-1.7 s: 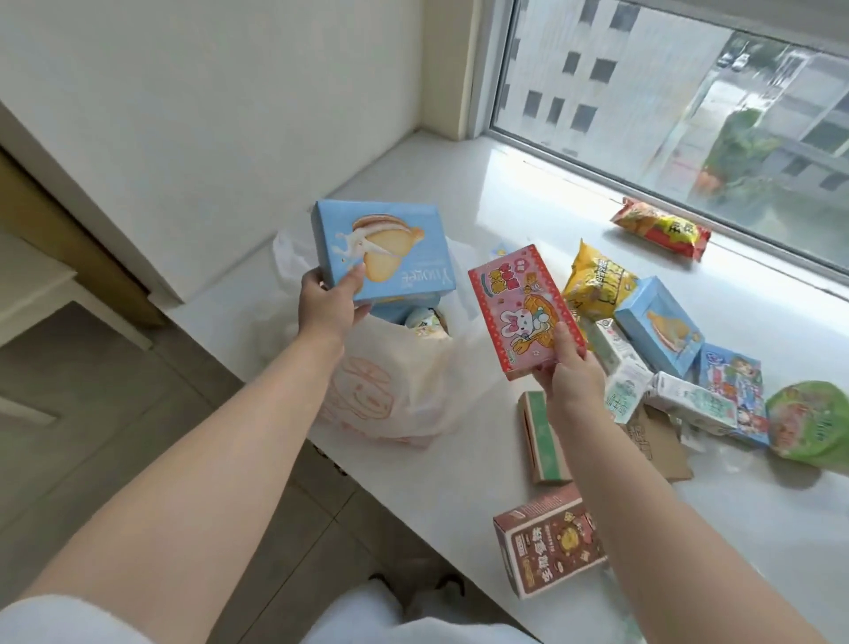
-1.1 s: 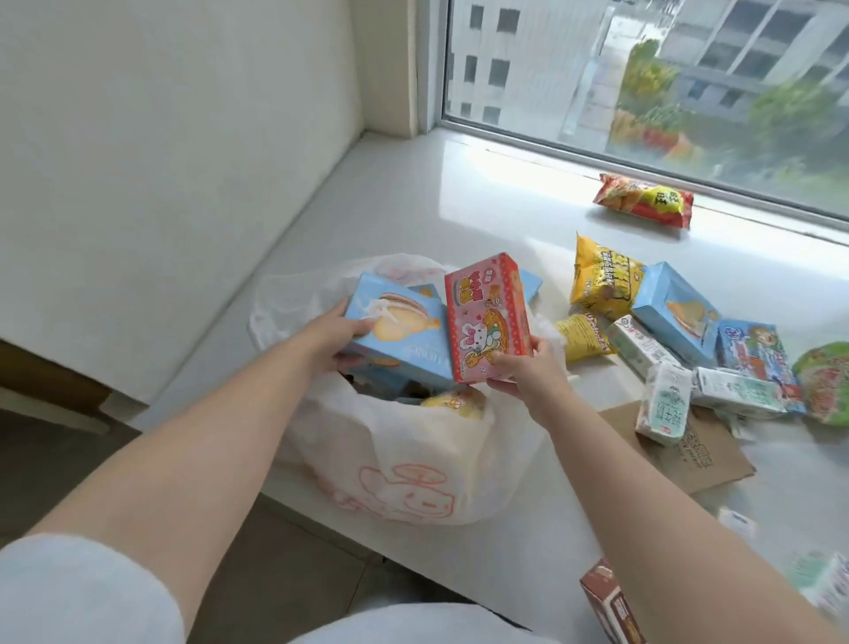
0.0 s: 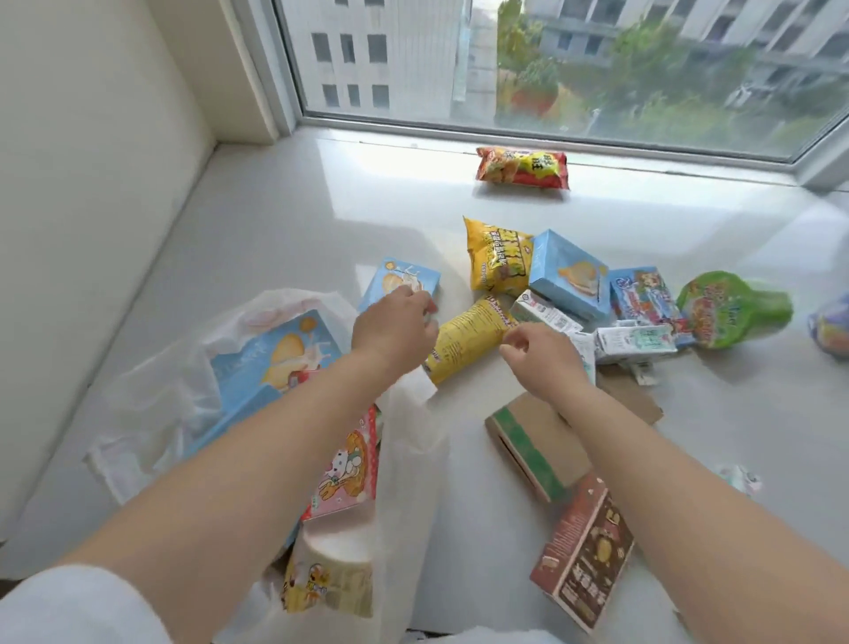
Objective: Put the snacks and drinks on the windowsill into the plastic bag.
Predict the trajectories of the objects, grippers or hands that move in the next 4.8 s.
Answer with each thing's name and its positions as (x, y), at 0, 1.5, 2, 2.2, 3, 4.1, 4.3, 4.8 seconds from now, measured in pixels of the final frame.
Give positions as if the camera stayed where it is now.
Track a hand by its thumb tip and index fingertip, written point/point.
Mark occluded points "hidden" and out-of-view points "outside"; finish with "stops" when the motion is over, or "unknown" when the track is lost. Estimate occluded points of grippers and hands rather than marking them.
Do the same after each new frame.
white plastic bag: (285, 478) (285, 478) (285, 478) (285, 478) (307, 466) (413, 449) (393, 427) (429, 436)
long yellow chip bag: (467, 339) (468, 289) (283, 283) (212, 319) (266, 398) (362, 404) stops
light blue biscuit box: (572, 275) (608, 248) (456, 315) (378, 358) (426, 391) stops
left hand: (429, 310)/(431, 300) (476, 311)/(446, 271) (314, 314)/(254, 259) (253, 346)/(183, 304) (329, 450)/(257, 373) (217, 377)/(231, 386) (155, 330)/(173, 338) (302, 294)/(295, 259)
right hand: (502, 343)/(502, 338) (613, 250)/(622, 252) (493, 314)/(485, 306) (421, 349)/(400, 347) (426, 438)/(453, 434) (489, 333)/(491, 362) (486, 317)/(485, 347) (467, 295)/(486, 277)

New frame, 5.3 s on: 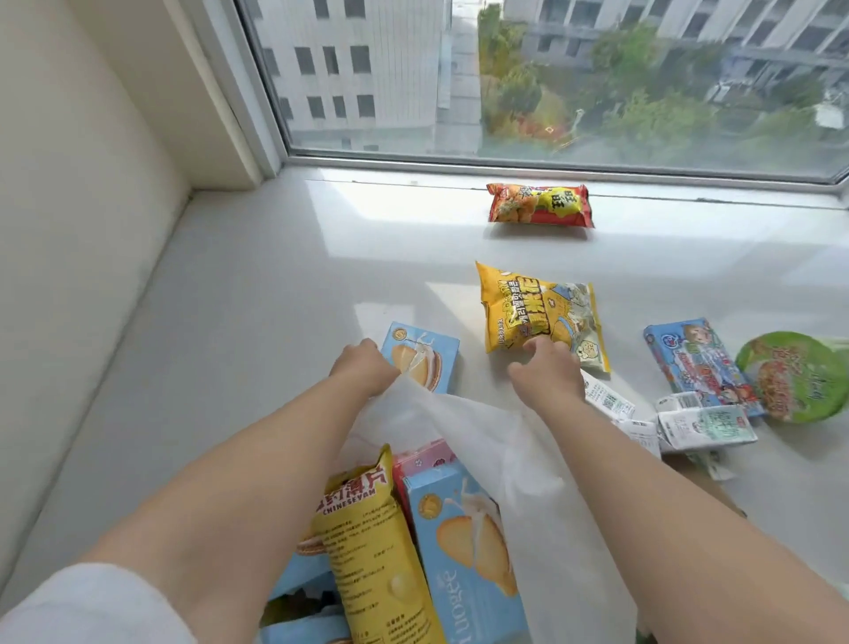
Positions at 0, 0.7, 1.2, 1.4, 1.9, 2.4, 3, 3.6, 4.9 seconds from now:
white plastic bag: (478, 518) (478, 518) (478, 518) (478, 518) (478, 518) (478, 518) (478, 518) (434, 549) (431, 608)
light blue biscuit box: (419, 359) (430, 357) (424, 327) (414, 322) (429, 315) (422, 328) (362, 506) (322, 503) (322, 503)
yellow popcorn bag: (541, 315) (541, 315) (543, 316) (539, 317) (541, 317) (670, 291) (589, 511) (393, 608) outside
left hand: (396, 369)/(370, 350) (403, 330)/(396, 369) (423, 317)/(391, 327) (410, 318)/(377, 318) (419, 326)/(397, 320) (386, 390)/(343, 355) (396, 578)/(410, 510) outside outside
right hand: (517, 362)/(527, 344) (455, 347)/(445, 378) (507, 334)/(522, 303) (521, 346)/(516, 295) (547, 315)/(537, 309) (748, 322)/(769, 339) (666, 559)/(692, 572) outside outside

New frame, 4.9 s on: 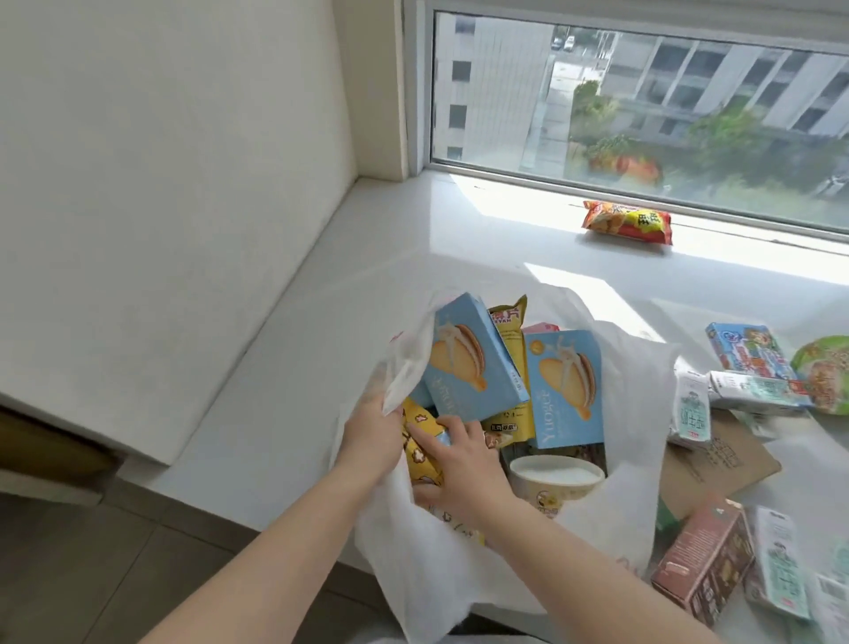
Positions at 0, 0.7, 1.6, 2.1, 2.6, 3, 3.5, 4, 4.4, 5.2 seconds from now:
white plastic bag: (511, 458) (492, 433) stops
yellow popcorn bag: (427, 451) (429, 432) stops
reddish-brown snack box: (704, 559) (704, 559) (718, 568) (711, 580) (744, 492) (532, 382) (524, 418) stops
white and green milk carton: outside outside outside outside outside (725, 346) (585, 386) (583, 380) (586, 395) (586, 395)
white and green milk carton: (832, 607) (832, 607) (829, 624) (832, 636) (821, 552) (646, 410) (549, 444) (546, 425) (549, 453) (549, 453)
left hand: (395, 395)/(404, 388) (579, 455)/(589, 419) (720, 573)/(679, 538) (722, 578)/(676, 551) (762, 500)/(709, 475) (559, 407)/(512, 393) (531, 432)/(480, 371) (531, 413)/(516, 351) (557, 396)/(545, 357) (809, 331)/(795, 302)
right hand: (415, 485)/(411, 418) (651, 473)/(639, 455) (805, 605)/(833, 589) (833, 610)/(841, 606) (826, 531)/outside (644, 415)/(677, 410) (557, 459)/(561, 426) (543, 432)/(568, 382) (556, 466)/(568, 412) (846, 364)/(826, 364)

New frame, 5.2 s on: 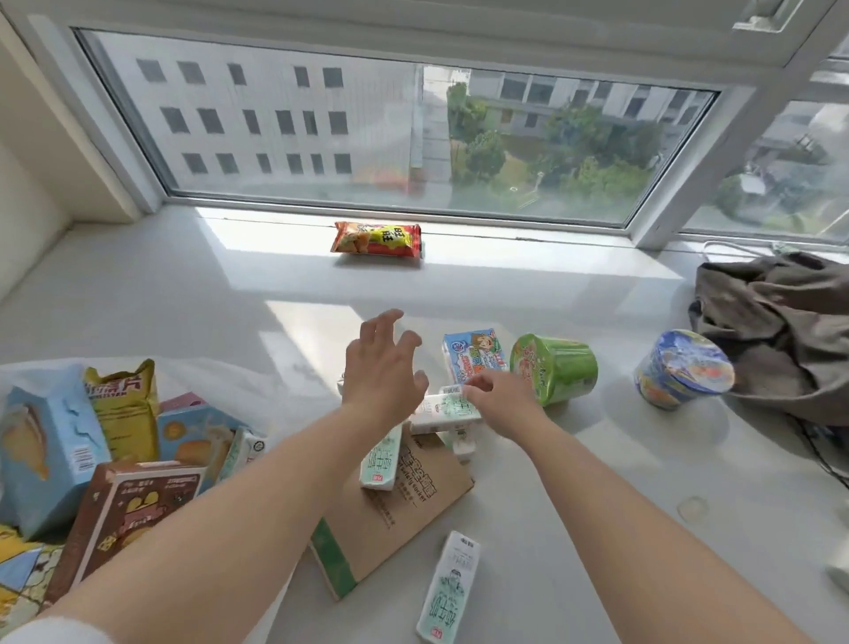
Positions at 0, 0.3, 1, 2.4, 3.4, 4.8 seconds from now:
red and yellow cracker bag: (377, 239) (377, 239) (377, 239) (391, 297) (130, 437) (41, 500)
flat blue cartoon box: (475, 356) (475, 356) (467, 335) (455, 332) (249, 468) (140, 517)
left hand: (422, 362)/(418, 330) (402, 325)/(398, 303) (379, 299)/(376, 284) (391, 308)/(379, 292) (162, 452)/(149, 413) (70, 471)/(56, 398)
right hand: (465, 385)/(462, 384) (468, 352)/(465, 358) (436, 329)/(462, 301) (422, 322)/(452, 295) (194, 445)/(264, 388) (159, 461)/(203, 467)

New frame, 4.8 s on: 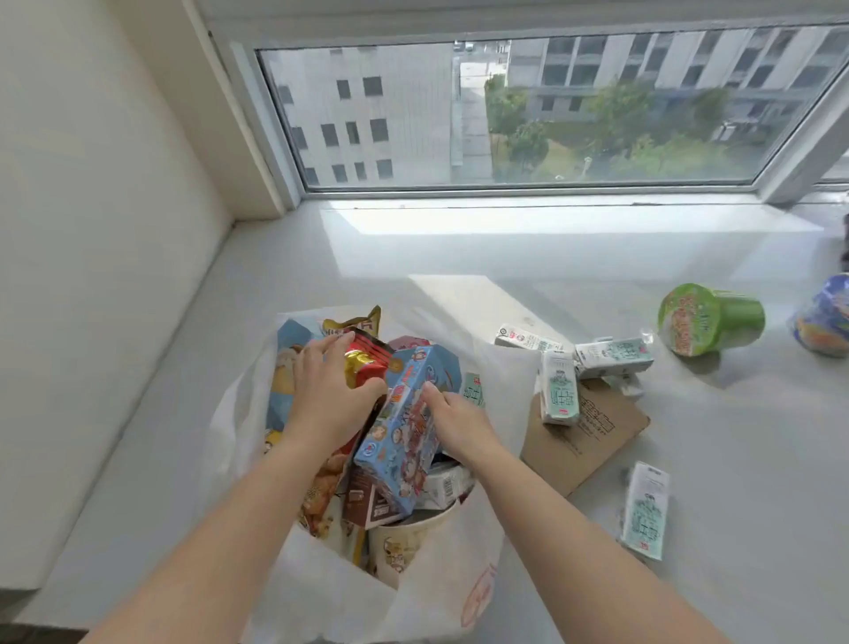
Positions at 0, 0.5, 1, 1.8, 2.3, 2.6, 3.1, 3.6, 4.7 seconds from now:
red and yellow cracker bag: (348, 405) (321, 357) stops
flat blue cartoon box: (403, 428) (419, 397) stops
white and green milk carton: (558, 385) (558, 385) (550, 368) (577, 408) (374, 424) (388, 436) (385, 431) (371, 466) (371, 466)
white and green milk carton: (646, 510) (667, 499) (665, 497) (637, 460) (461, 431) (434, 410) (429, 419) (546, 550) (546, 550)
white and green milk carton: (527, 341) (527, 341) (527, 341) (527, 341) (527, 341) (527, 341) (527, 341) (527, 341) (540, 360)
left hand: (379, 378)/(350, 326) (599, 423)/(591, 390) (572, 412)/(556, 358) (605, 435)/(569, 407) (395, 455)/(352, 424) (362, 494)/(353, 439) (394, 470)/(363, 394) (544, 374)/(557, 330) (543, 369)/(523, 367)
right hand: (422, 379)/(433, 394) (644, 499)/(661, 480) (664, 529)/(687, 502) (637, 469)/(642, 475) (457, 441)/(470, 443) (407, 431)/(461, 399) (424, 415)/(443, 406) (600, 383)/(594, 370) (608, 364)/(635, 359)

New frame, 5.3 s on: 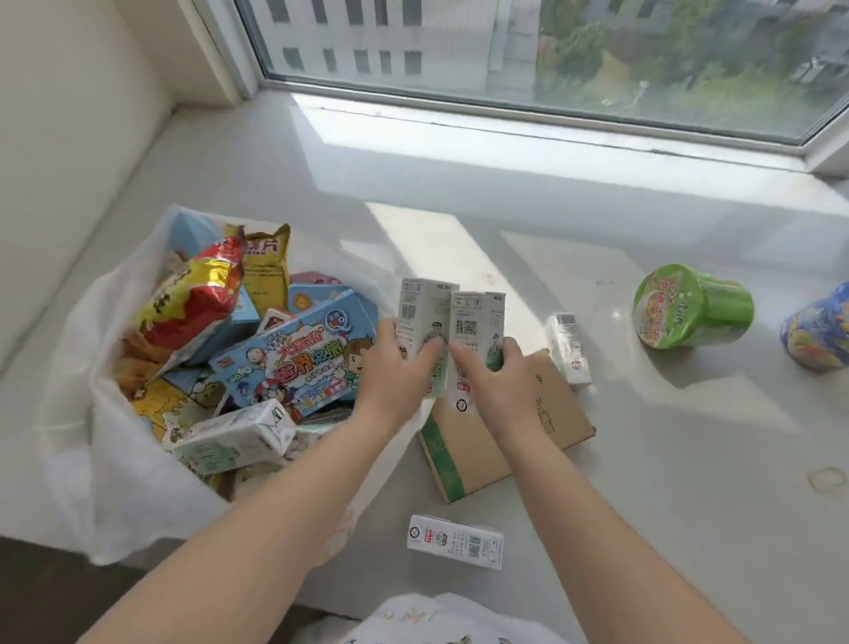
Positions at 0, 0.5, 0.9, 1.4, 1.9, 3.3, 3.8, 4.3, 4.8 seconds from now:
white and green milk carton: (455, 542) (455, 542) (455, 542) (455, 542) (496, 459) (457, 386) (277, 390) (203, 361) (257, 351)
white and green milk carton: (424, 325) (225, 392) (251, 384) (213, 395) (213, 395) (213, 395) hidden hidden hidden
white and green milk carton: (476, 345) (273, 370) (296, 374) (313, 377) stops
white and green milk carton: (568, 348) (568, 348) (568, 348) (568, 348) (568, 348) (538, 335) (326, 332) (232, 310) hidden
white and green milk carton: (390, 364) (390, 364) (390, 364) (390, 364) (390, 364) (428, 352) (233, 326) (173, 315) (216, 325)
left hand: (442, 332)/(424, 324) (198, 429)/(184, 377) (279, 406)/(230, 354) (448, 543)/(461, 495) (494, 472)/(473, 461) (464, 388)/(458, 364) (284, 385)/(267, 349) (208, 332)/(147, 295) (246, 305)/(221, 286)
right hand: (453, 340)/(470, 340) (274, 385)/(310, 348) (331, 390)/(348, 371) (516, 473)/(512, 467) (574, 420)/(565, 408) (530, 327)/(532, 335) (307, 337)/(326, 310) (225, 318)/(261, 271) (414, 329)/(437, 315)

